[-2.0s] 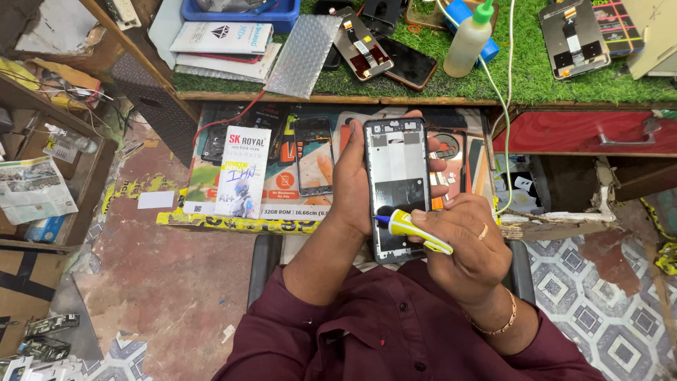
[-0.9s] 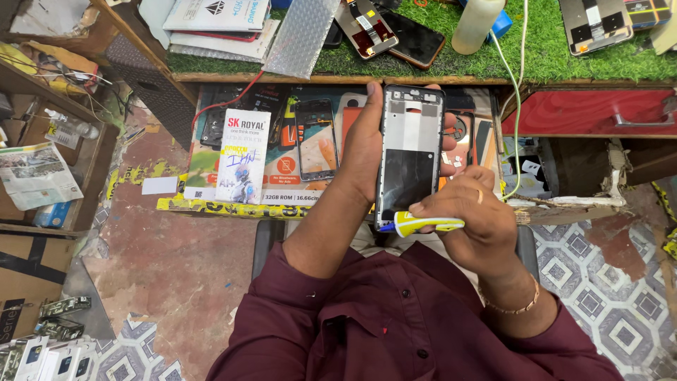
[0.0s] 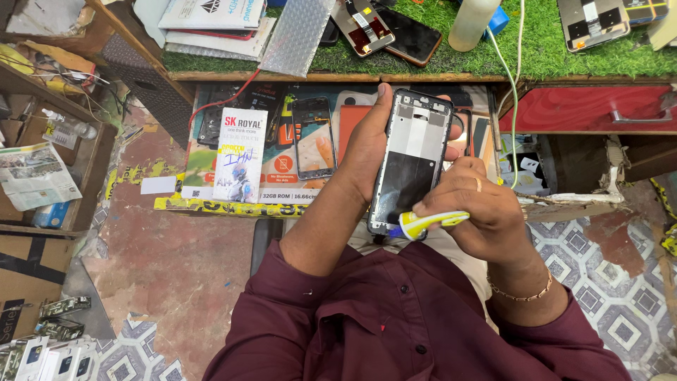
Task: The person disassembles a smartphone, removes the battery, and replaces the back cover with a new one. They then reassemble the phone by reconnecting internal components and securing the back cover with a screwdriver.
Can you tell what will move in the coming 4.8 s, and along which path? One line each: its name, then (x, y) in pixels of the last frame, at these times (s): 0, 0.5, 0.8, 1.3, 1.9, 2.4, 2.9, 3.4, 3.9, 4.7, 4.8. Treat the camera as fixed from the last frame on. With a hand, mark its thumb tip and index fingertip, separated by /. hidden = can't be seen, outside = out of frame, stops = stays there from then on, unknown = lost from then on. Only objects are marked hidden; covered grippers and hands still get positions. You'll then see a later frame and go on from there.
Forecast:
smartphone frame (open chassis): (410, 162) (357, 144) (369, 158) (413, 162) (427, 148) (333, 153) (322, 175) (340, 168) (371, 174) stops
yellow and white glue tube: (428, 222) (522, 87) (553, 37) (559, 15) stops
replacement screen with yellow backing: hidden (373, 207) (373, 207) (373, 207) (373, 207) (373, 207) (368, 173) (426, 182) (443, 86) (413, 51) (414, 59)
left hand: (379, 86)/(445, 110) (298, 100)/(366, 88) (318, 140)/(363, 120) (394, 118)/(438, 128) (312, 139)/(389, 105) (294, 119)/(344, 116) (295, 132)/(335, 144) (316, 125)/(354, 137) (362, 132)/(360, 122) (384, 50)/(423, 40) (378, 49)/(433, 49)
right hand: (433, 213)/(424, 212) (526, 94)/(528, 84) (544, 40)/(558, 19) (488, 100)/(520, 18) (437, 187)/(464, 118) (429, 168)/(433, 144) (385, 180)/(393, 150) (454, 205)/(503, 142) (471, 112)/(513, 35) (429, 66)/(464, 9) (422, 63)/outside

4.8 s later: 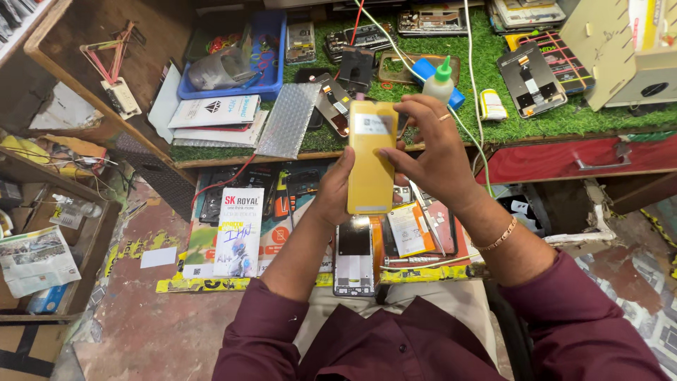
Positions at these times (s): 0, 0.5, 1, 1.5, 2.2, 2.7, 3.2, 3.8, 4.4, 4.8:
replacement screen with yellow backing: (372, 157) (363, 175) (364, 175) (373, 181) (373, 186) (410, 206) (385, 167) (381, 213) (384, 224) (383, 227)
left hand: (345, 145)/(391, 140) (347, 164)/(379, 156) (346, 167)/(380, 161) (355, 169)/(382, 158) (337, 167)/(389, 149) (365, 204)/(441, 194) (292, 152)/(364, 155) (358, 170)/(369, 161) (363, 179)/(376, 181) (368, 185)/(380, 185)
right hand: (382, 153)/(399, 108) (367, 171)/(376, 144) (353, 199)/(358, 174) (395, 156)/(400, 135) (489, 104)/(503, 90) (479, 114)/(473, 101) (424, 162)/(417, 115) (385, 181)/(390, 161) (377, 177)/(386, 147) (372, 180)/(367, 156)

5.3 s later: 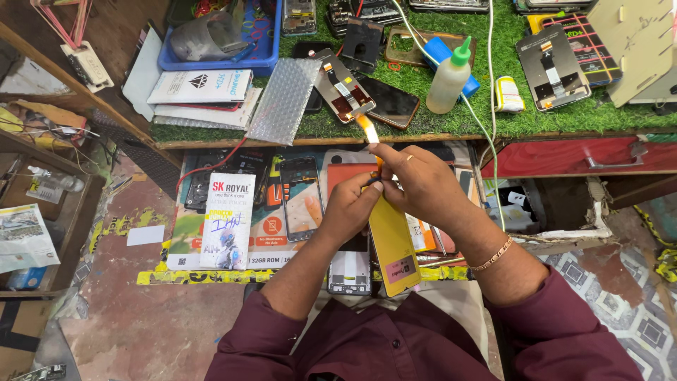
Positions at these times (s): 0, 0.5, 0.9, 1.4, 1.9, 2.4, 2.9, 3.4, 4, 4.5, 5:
replacement screen with yellow backing: (392, 235) (392, 233) (391, 228) (383, 222) (386, 224) (394, 223) (389, 222) (388, 223) (387, 219) (385, 219) (377, 221)
left hand: (378, 185)/(389, 186) (378, 183)/(386, 170) (378, 181)/(384, 162) (367, 171)/(367, 162) (368, 176)/(371, 166) (375, 188)/(373, 164) (373, 186)/(374, 165) (374, 186)/(376, 168) (374, 187)/(371, 156) (369, 180)/(366, 152) (364, 175)/(358, 141)
right hand: (384, 181)/(374, 146) (383, 182)/(392, 138) (409, 155)/(428, 116) (385, 173)/(378, 162) (389, 172)/(382, 166) (393, 167)/(387, 163) (393, 176)/(384, 166) (388, 177)/(386, 171) (388, 181)/(389, 169) (387, 185)/(380, 169) (385, 190)/(370, 172)

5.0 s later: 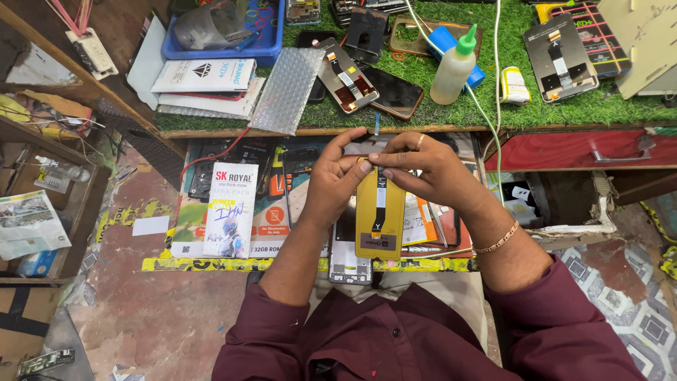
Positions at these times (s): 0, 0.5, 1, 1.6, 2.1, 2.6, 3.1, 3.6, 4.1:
replacement screen with yellow backing: (380, 208) (380, 210) (385, 199) (389, 200) (371, 165) (399, 153) (444, 110) (425, 124) (391, 150)
left hand: (367, 163)/(361, 129) (365, 162)/(361, 128) (373, 168)/(373, 144) (370, 168)/(371, 147) (329, 135)/(331, 122) (331, 147)/(338, 136) (326, 187)/(320, 194) (328, 221)/(326, 223) (327, 223)/(321, 213)
right hand: (387, 178)/(373, 160) (388, 178)/(376, 162) (394, 165)/(386, 147) (397, 158)/(389, 137) (372, 179)/(384, 112) (381, 188)/(415, 115) (456, 121)/(453, 79) (466, 108)/(412, 104) (412, 120)/(371, 148)

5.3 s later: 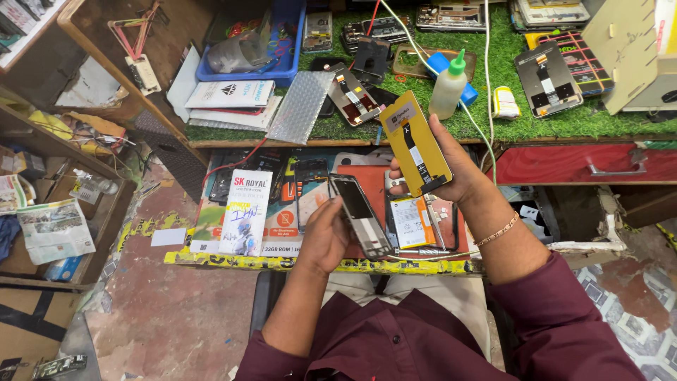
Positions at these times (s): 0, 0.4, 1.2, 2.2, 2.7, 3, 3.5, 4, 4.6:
smartphone frame (open chassis): (361, 216) (355, 194) (340, 144) (321, 137) (327, 139) (340, 143) (358, 155) (361, 159) (363, 162)
replacement screen with yellow backing: (415, 144) (423, 141) (409, 149) (384, 155) (384, 157) (395, 164) (386, 156) (379, 155) (373, 162)
left hand: (337, 199)/(351, 191) (324, 165)/(363, 162) (324, 149)/(332, 115) (306, 144)/(303, 108) (314, 146)/(308, 108) (331, 152)/(320, 109) (357, 167)/(342, 116) (361, 167)/(349, 119) (364, 168)/(353, 122)
right hand: (439, 116)/(396, 135) (447, 115)/(405, 130) (406, 161)/(423, 114) (393, 179)/(415, 123) (393, 178)/(411, 124) (397, 171)/(410, 126) (393, 175)/(412, 123) (388, 181)/(408, 125) (384, 186)/(402, 128)

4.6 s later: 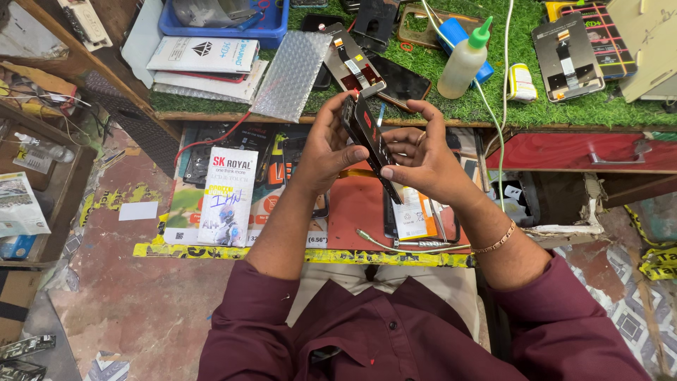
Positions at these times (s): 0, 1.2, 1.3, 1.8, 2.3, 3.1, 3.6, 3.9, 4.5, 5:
smartphone frame (open chassis): (368, 149) (369, 150) (367, 150) (374, 167) (373, 172) (339, 138) (364, 93) (376, 86) (351, 114) (351, 115)
replacement screen with yellow backing: (374, 144) (372, 147) (370, 146) (377, 164) (376, 170) (342, 133) hidden hidden hidden hidden
left hand: (366, 153)/(353, 93) (366, 150)/(353, 94) (365, 153)/(352, 93) (370, 182)/(378, 105) (368, 178)/(380, 106) (312, 114)/(323, 93) (299, 103)/(346, 68) (330, 90)/(388, 62) (317, 105)/(356, 87) (315, 104)/(356, 93)
right hand: (386, 173)/(410, 104) (384, 175)/(381, 130) (379, 178)/(373, 138) (381, 185)/(362, 151) (372, 191)/(368, 146) (389, 164)/(379, 146) (401, 145)/(394, 136) (409, 141)/(399, 134) (386, 160)/(393, 143) (385, 160)/(392, 143)

